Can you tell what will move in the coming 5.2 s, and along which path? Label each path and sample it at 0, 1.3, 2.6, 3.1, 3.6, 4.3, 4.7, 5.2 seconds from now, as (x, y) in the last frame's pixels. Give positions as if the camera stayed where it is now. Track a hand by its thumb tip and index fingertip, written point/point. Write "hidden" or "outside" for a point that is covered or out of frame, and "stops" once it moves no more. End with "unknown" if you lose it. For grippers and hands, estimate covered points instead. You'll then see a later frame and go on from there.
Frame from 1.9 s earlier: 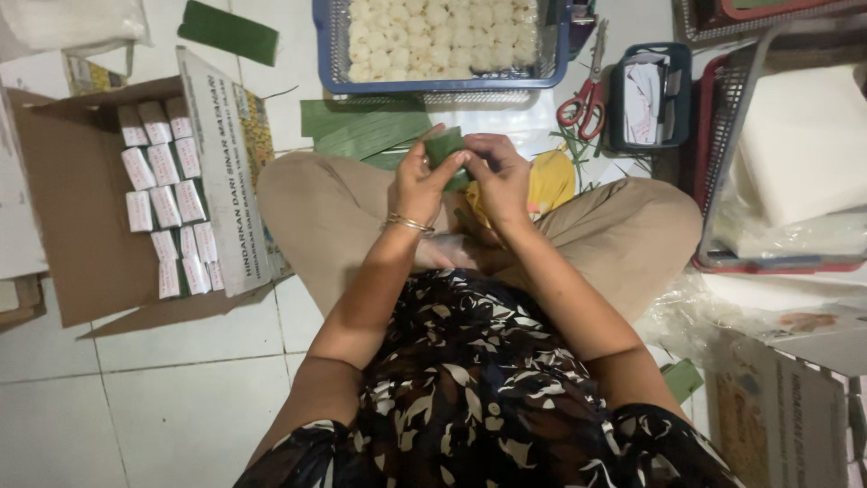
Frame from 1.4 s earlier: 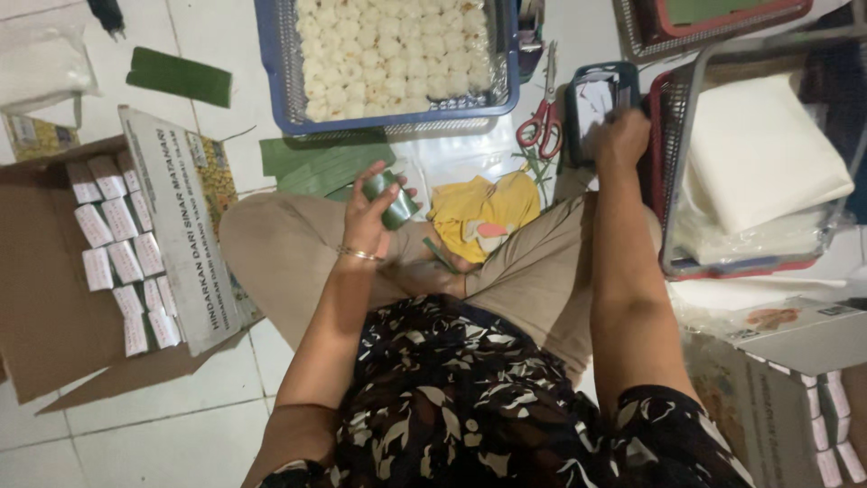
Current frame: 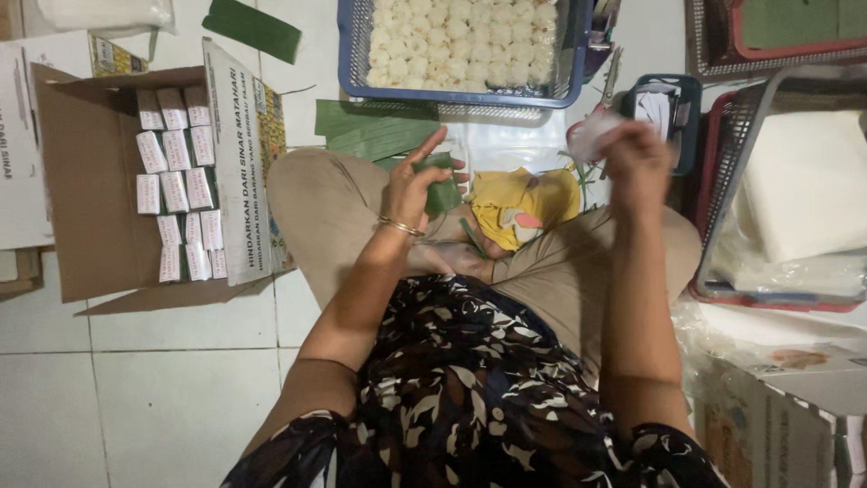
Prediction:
green banana-leaf packet: (438, 184) (528, 150) (556, 152) (578, 152) (568, 196) (397, 220) (217, 253) (211, 254)
white paper label with red print: (593, 134) hidden hidden hidden hidden (413, 198) hidden hidden
left hand: (444, 175)/(445, 129) (517, 156)/(505, 112) (520, 153)/(515, 150) (557, 180)/(554, 168) (552, 196)/(547, 185) (426, 230)/(400, 193) (248, 249)/(226, 242) (250, 255)/(227, 258)
right hand: (609, 141)/(614, 135) (525, 182)/(537, 137) (660, 65)/(664, 71) (648, 84)/(646, 85) (565, 194)/(579, 170) (483, 243)/(481, 165) (505, 193)/(508, 158) (594, 166)/(605, 147)

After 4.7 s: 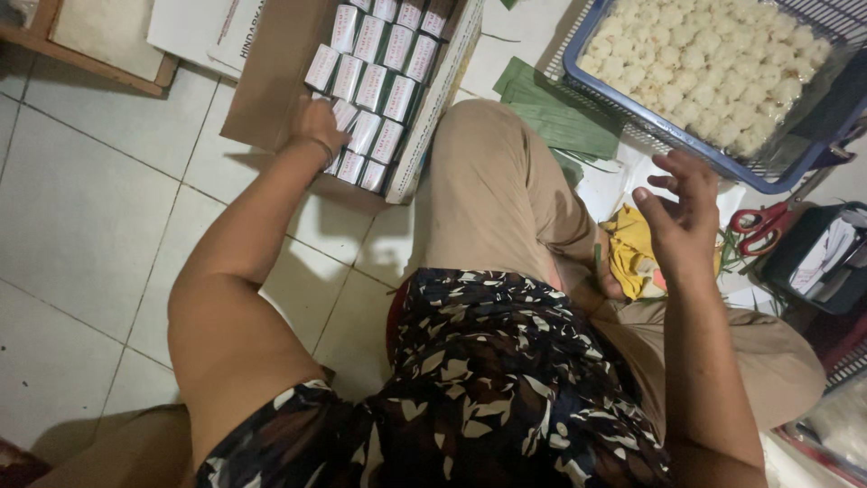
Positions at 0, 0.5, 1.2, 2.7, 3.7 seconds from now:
left hand: (348, 134)/(332, 118) (347, 140)/(324, 133) (592, 164)/(597, 131) (618, 253)/(626, 231) (610, 256)/(617, 235)
right hand: (636, 194)/(659, 162) (716, 214)/(738, 200) (713, 221)/(718, 210) unknown

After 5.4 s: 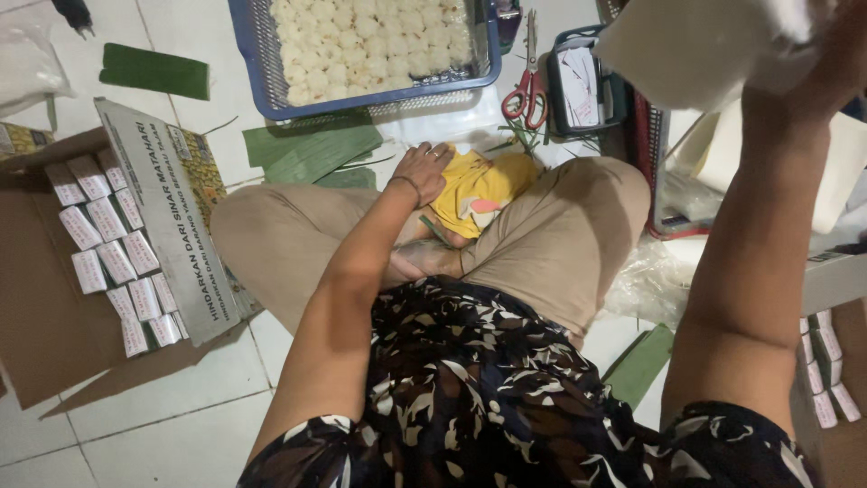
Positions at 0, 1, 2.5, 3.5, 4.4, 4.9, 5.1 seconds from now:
stack of translucent white wrapping sheets: (684, 47) (423, 161) (418, 169) stops
white sticky rice portion: hidden hidden hidden hidden (463, 129) (393, 158) (373, 172)
translucent wrapping sheet: hidden hidden hidden hidden (396, 157) (383, 162) (380, 164)
left hand: (441, 176)/(455, 148) (452, 218)/(449, 212) (378, 45)/(377, 44) (413, 92)/(408, 85) (404, 149)/(401, 144) (356, 144)/(405, 99) (351, 159)/(376, 99)
right hand: (771, 15)/outside (451, 137)/(455, 137) (440, 157)/(440, 131) (439, 157)/(440, 138) (466, 131)/(467, 109) (389, 184)/(407, 163) (393, 210)/(389, 188)

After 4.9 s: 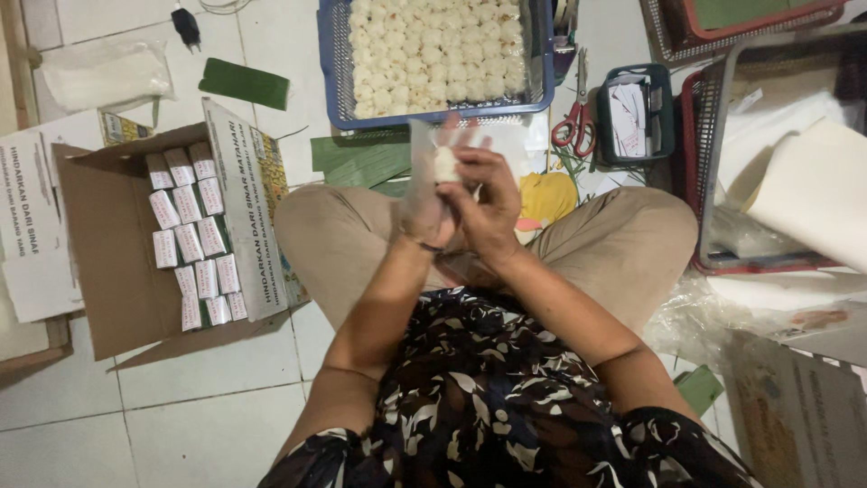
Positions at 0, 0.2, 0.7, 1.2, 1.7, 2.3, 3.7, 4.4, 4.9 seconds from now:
white sticky rice portion: (446, 165) (427, 176) (418, 163) (469, 182) (469, 173) (485, 174) hidden hidden hidden
translucent wrapping sheet: (436, 169) (433, 170) (433, 146) (457, 158) (465, 166) (481, 172) hidden hidden hidden
green banana-leaf wrapper: hidden hidden hidden hidden hidden hidden (461, 157) (464, 196) (495, 176)
left hand: (415, 150)/(461, 116) (410, 161)/(436, 114) (441, 166)/(388, 124) (459, 176)/(454, 132) (420, 141)/(420, 134) (337, 169)/(328, 168) (462, 174)/(440, 138) (456, 192)/(442, 182) (459, 141)/(428, 136)
right hand: (440, 188)/(458, 170) (442, 210)/(441, 190) (476, 167)/(500, 136) (458, 187)/(464, 156) (485, 175)/(478, 162) (495, 178)/(488, 165) (476, 173)/(500, 141) (463, 198)/(474, 179) (495, 167)/(506, 157)

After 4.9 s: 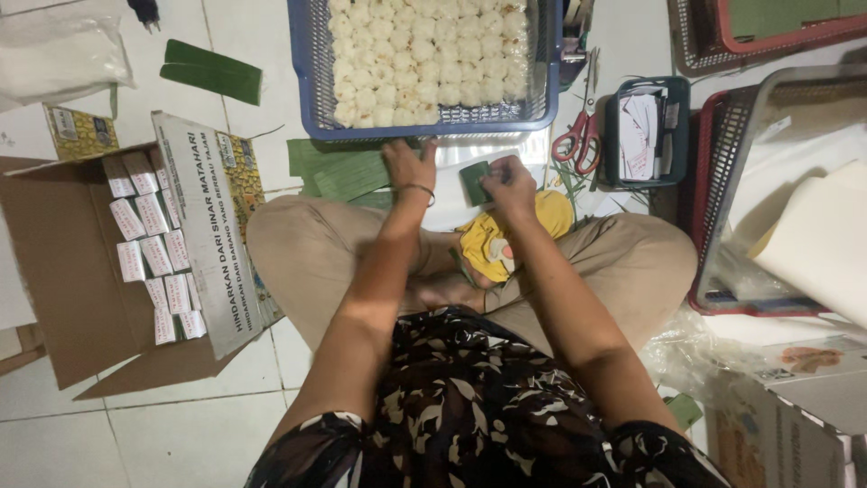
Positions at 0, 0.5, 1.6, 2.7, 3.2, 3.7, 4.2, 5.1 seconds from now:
green banana-leaf wrapper: (477, 182) (469, 180) (473, 161) (429, 213) (450, 213) (440, 213) (448, 214) (429, 211)
clear plastic wrapper: hidden hidden (378, 182) (429, 213) (450, 213) (440, 213) (448, 214) (429, 211)
left hand: (442, 138)/(408, 131) (424, 135)/(422, 137) (375, 181)/(376, 176) (440, 202)/(435, 180) (460, 204)/(456, 176) (449, 205)/(443, 176) (459, 207)/(454, 176) (439, 202)/(426, 169)
right hand: (477, 173)/(490, 162) (470, 178)/(473, 161) (481, 158)/(497, 144) (585, 132)/(586, 124) (617, 147)/(641, 133) (621, 150)/(634, 144) (616, 147)/(632, 140) (623, 139)/(631, 139)

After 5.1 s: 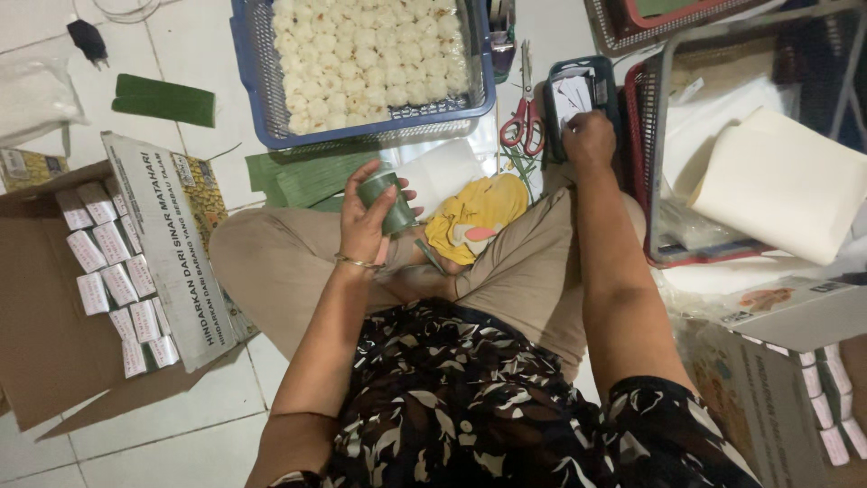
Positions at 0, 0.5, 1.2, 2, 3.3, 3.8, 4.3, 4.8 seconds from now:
green banana-leaf wrapper: (386, 202) (390, 201) (363, 203) (380, 188) (432, 157) (423, 161) (401, 197) (128, 265)
clear plastic wrapper: (386, 202) (390, 201) (363, 203) (380, 188) (432, 157) (423, 161) (401, 197) (128, 265)
white paper label with red print: hidden (443, 263) (381, 202) hidden hidden hidden (400, 189) (125, 263)
left hand: (394, 191)/(378, 162) (403, 193)/(376, 157) (386, 197)/(343, 156) (381, 190)/(374, 166) (423, 167)/(421, 154) (421, 188)/(423, 172) (405, 217)/(373, 171) (152, 268)/(119, 266)
right hand: (564, 120)/(571, 119) (448, 245)/(445, 234) (391, 196)/(392, 188) (394, 205)/(383, 168) (507, 80)/(507, 82) (436, 169)/(450, 177) (421, 207)/(407, 169) (379, 175)/(381, 117)

